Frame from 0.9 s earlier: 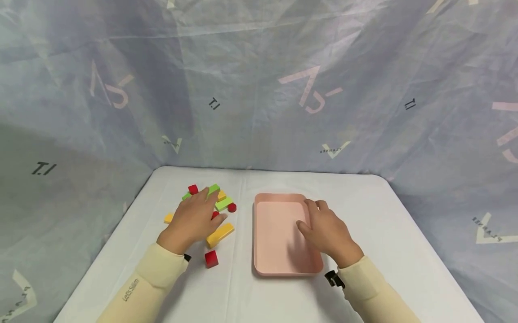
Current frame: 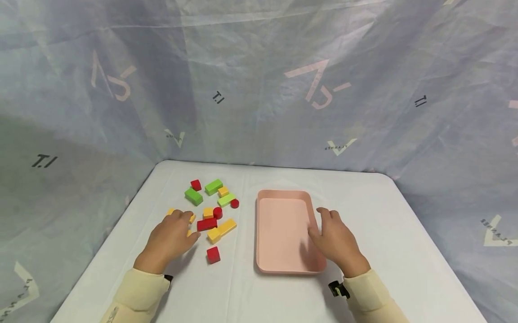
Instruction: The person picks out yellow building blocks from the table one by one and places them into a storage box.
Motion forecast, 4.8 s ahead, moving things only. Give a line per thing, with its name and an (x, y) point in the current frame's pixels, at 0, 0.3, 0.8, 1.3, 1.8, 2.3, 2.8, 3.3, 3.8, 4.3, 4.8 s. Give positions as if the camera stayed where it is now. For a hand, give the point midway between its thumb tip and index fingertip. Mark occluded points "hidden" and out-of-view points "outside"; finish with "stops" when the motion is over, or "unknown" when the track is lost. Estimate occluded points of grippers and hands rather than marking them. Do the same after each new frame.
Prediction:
yellow cylinder block: (189, 232) (189, 232) (189, 232) (189, 232) (185, 237) (185, 237) (187, 231) (200, 229) (217, 226) (232, 227) (247, 231)
left hand: (194, 228) (187, 234) (178, 246) (178, 248) (178, 250) (179, 250) (182, 241) (194, 235) (208, 232) (225, 233) (241, 235)

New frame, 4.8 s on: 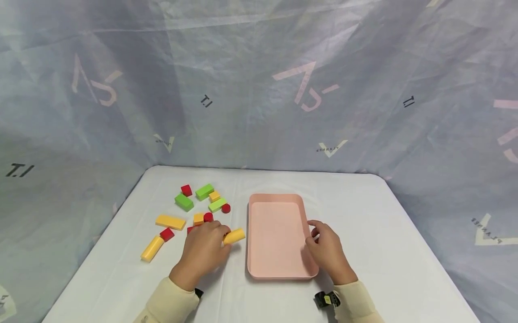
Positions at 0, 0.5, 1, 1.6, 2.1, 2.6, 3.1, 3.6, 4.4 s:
yellow cylinder block: (234, 237) (246, 236) (260, 242) (267, 246) (273, 253) (273, 257) stops
left hand: (231, 240) (242, 241) (256, 247) (263, 250) (266, 256) (268, 259) (268, 260) (267, 260) (267, 252)

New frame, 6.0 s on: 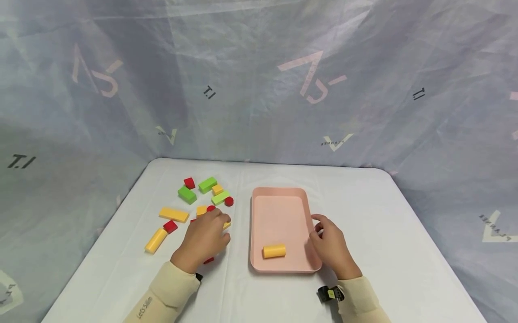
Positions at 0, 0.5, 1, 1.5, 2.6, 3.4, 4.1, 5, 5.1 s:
yellow cube block: (207, 235) (207, 235) (207, 235) (207, 235) (209, 235) (211, 232) (220, 223) (240, 215) (244, 215)
left hand: (227, 229) (216, 230) (210, 234) (210, 236) (210, 236) (212, 234) (220, 224) (240, 216) (244, 216)

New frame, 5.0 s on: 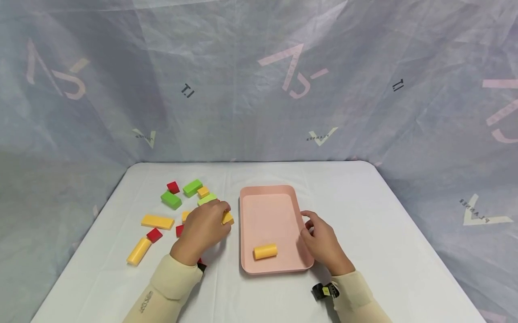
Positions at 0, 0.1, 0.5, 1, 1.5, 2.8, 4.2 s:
yellow cube block: (227, 217) (231, 217) (247, 218) (256, 225) (260, 231) stops
left hand: (228, 219) (232, 218) (248, 218) (256, 225) (262, 232) (263, 236) (239, 216)

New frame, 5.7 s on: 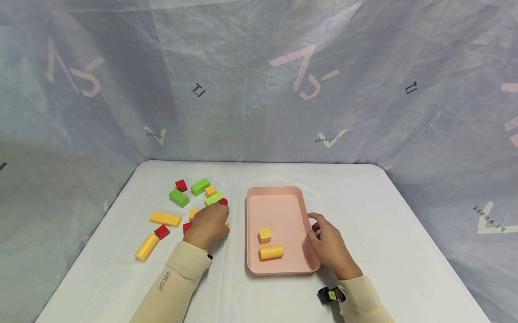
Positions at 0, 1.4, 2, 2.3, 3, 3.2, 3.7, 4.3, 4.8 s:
flat yellow rectangular block: (227, 223) (225, 224) (227, 220) (231, 217) (240, 210) (243, 210) (250, 210) (259, 210) (267, 212)
left hand: (226, 226) (221, 227) (225, 225) (230, 222) (237, 214) (242, 213) (249, 213) (257, 214) (263, 214)

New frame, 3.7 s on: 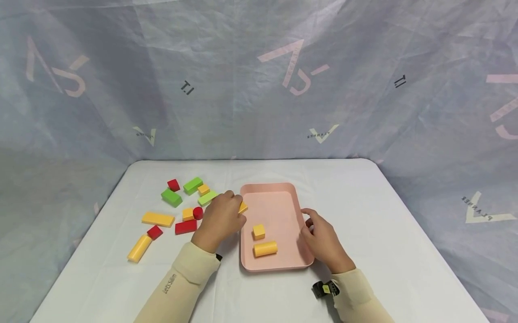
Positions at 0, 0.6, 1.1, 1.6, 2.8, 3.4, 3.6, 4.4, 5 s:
flat yellow rectangular block: (242, 208) (251, 208) (259, 210) (263, 211) (264, 219) (264, 222) (264, 222) (260, 223) (260, 223)
left hand: (242, 210) (250, 211) (256, 212) (260, 213) (259, 219) (260, 223) (260, 224) (258, 216) (243, 216)

